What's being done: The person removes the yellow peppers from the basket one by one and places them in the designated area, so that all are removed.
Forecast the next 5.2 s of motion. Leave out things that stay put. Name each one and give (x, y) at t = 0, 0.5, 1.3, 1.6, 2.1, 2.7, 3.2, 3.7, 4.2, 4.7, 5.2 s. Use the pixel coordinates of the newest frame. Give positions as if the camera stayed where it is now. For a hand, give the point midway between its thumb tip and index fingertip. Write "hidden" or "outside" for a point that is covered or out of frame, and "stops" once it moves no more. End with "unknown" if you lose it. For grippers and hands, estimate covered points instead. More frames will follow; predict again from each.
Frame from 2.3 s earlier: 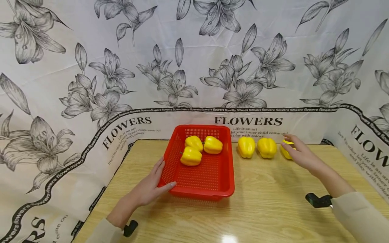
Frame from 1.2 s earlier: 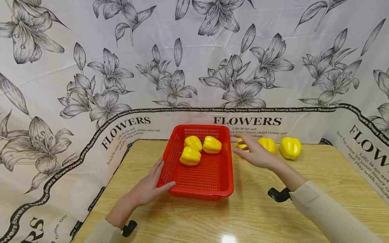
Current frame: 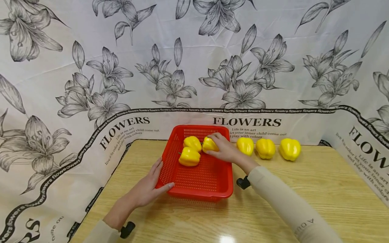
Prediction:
yellow bell pepper: (210, 145) (210, 145) (209, 145) (209, 148) (210, 149) (208, 149) (207, 146) (207, 141) (212, 134) (221, 132) (228, 141)
right hand: (212, 144) (211, 142) (212, 144) (212, 147) (212, 148) (211, 146) (211, 142) (214, 138) (222, 128) (232, 127) (239, 135)

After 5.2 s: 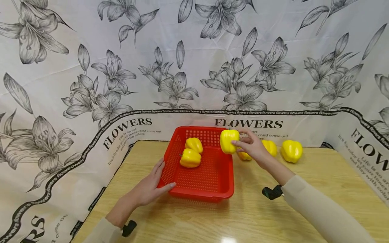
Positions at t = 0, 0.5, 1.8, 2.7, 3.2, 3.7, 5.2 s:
yellow bell pepper: (229, 142) (239, 151) (250, 176) (250, 177) (248, 174) stops
right hand: (240, 136) (250, 146) (259, 170) (260, 172) (263, 168) (250, 159) (192, 150)

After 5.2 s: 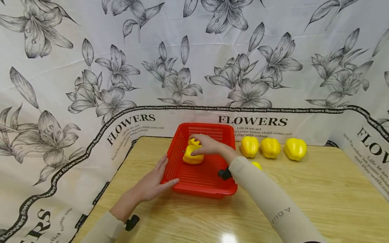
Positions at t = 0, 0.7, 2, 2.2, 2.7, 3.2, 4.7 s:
yellow bell pepper: (193, 155) (192, 156) (185, 145) (186, 141) (195, 133) (213, 136) (249, 150)
right hand: (196, 147) (195, 154) (194, 139) (196, 135) (207, 129) (225, 131) (261, 146)

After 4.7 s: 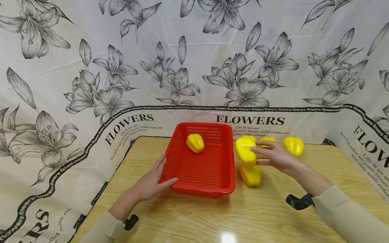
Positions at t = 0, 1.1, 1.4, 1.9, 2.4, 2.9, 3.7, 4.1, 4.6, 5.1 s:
yellow bell pepper: (246, 149) (268, 158) (271, 164) (273, 171) (276, 172) stops
right hand: (258, 145) (281, 152) (283, 158) (285, 164) (288, 165) (291, 166) (296, 160) (285, 151) (267, 146) (244, 139)

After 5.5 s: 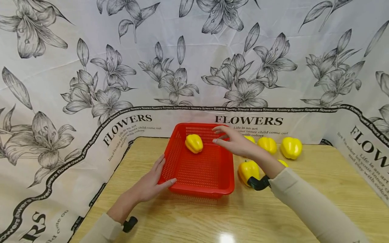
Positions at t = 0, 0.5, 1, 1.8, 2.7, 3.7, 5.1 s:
yellow bell pepper: (194, 143) (194, 143) (194, 143) (191, 144) (187, 146) (192, 136) (226, 143)
right hand: (219, 135) (204, 132) (200, 135) (196, 142) (193, 140) (201, 132) (236, 137)

